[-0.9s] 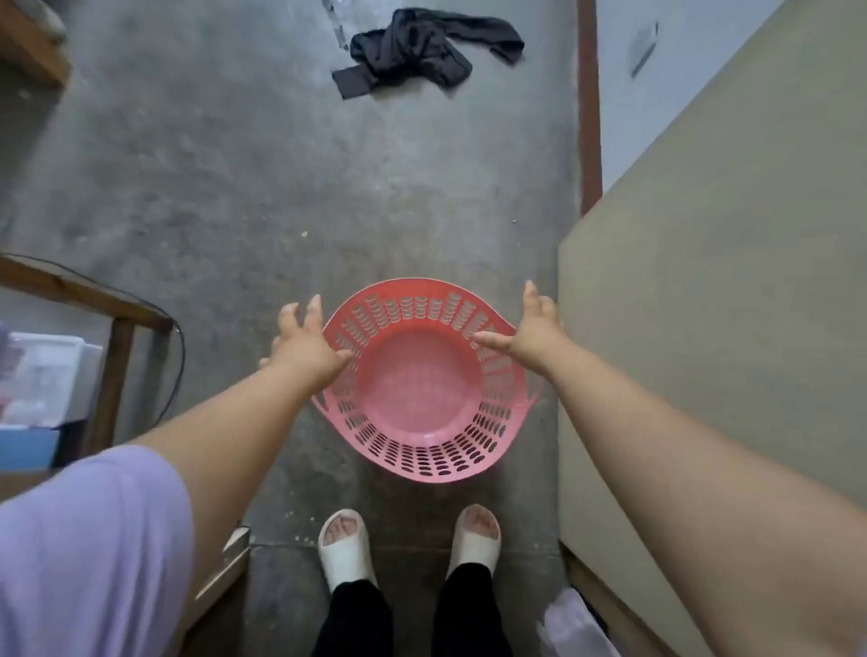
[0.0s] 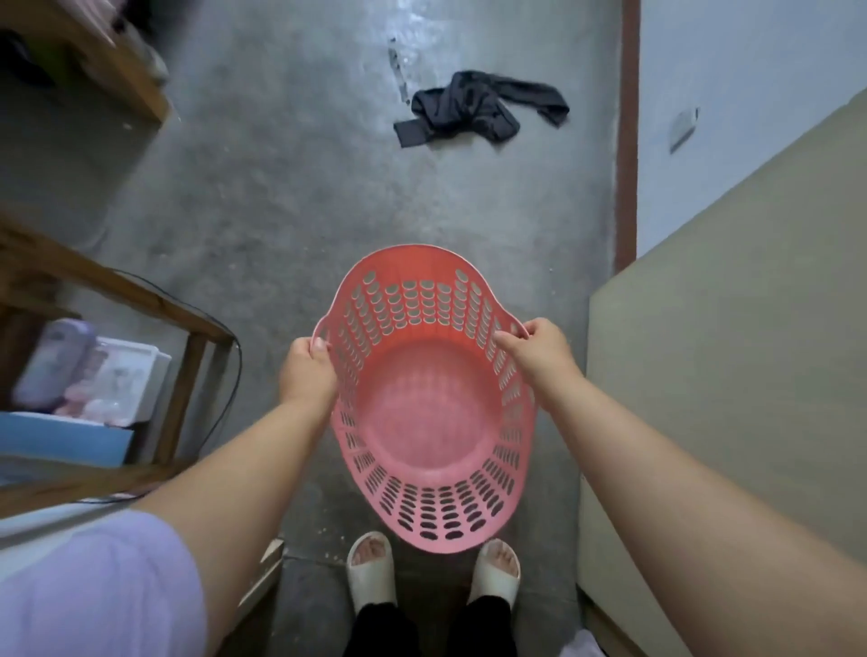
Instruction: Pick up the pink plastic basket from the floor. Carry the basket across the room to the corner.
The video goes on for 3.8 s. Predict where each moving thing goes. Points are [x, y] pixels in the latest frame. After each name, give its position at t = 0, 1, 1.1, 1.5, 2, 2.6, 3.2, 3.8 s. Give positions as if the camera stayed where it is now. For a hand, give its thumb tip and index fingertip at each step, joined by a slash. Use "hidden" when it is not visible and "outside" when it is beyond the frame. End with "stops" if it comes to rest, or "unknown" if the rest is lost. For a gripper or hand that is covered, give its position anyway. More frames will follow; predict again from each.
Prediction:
pink plastic basket: [428, 400] outside outside outside outside outside outside outside
left hand: [313, 339]/[327, 350] outside outside outside outside outside outside outside
right hand: [491, 333]/[507, 339] outside outside outside outside outside outside outside

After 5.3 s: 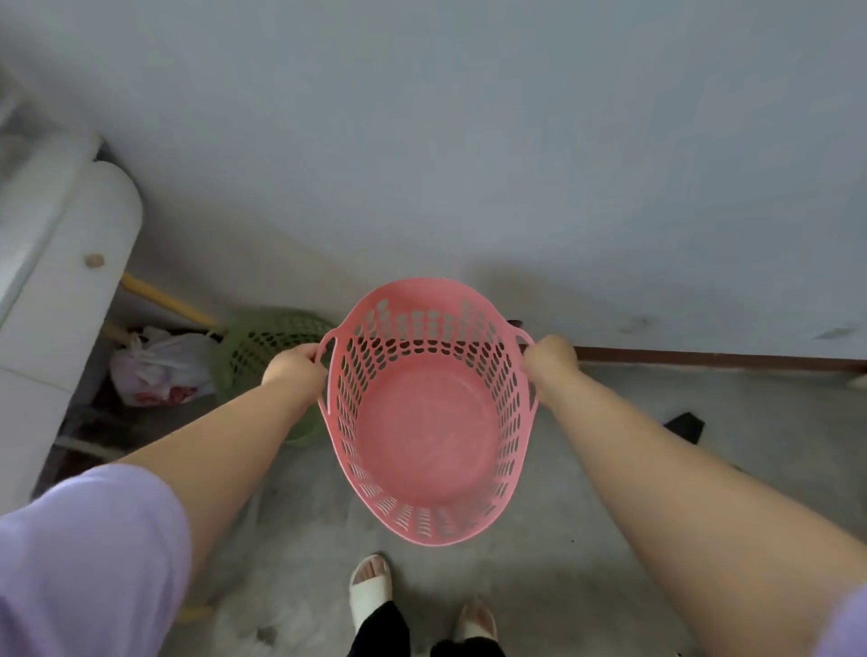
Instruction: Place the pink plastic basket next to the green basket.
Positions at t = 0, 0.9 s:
pink plastic basket: [428, 412] [429, 376]
left hand: [313, 369]/[330, 354] [361, 368]/[363, 358]
right hand: [532, 359]/[528, 362] [497, 367]/[488, 358]

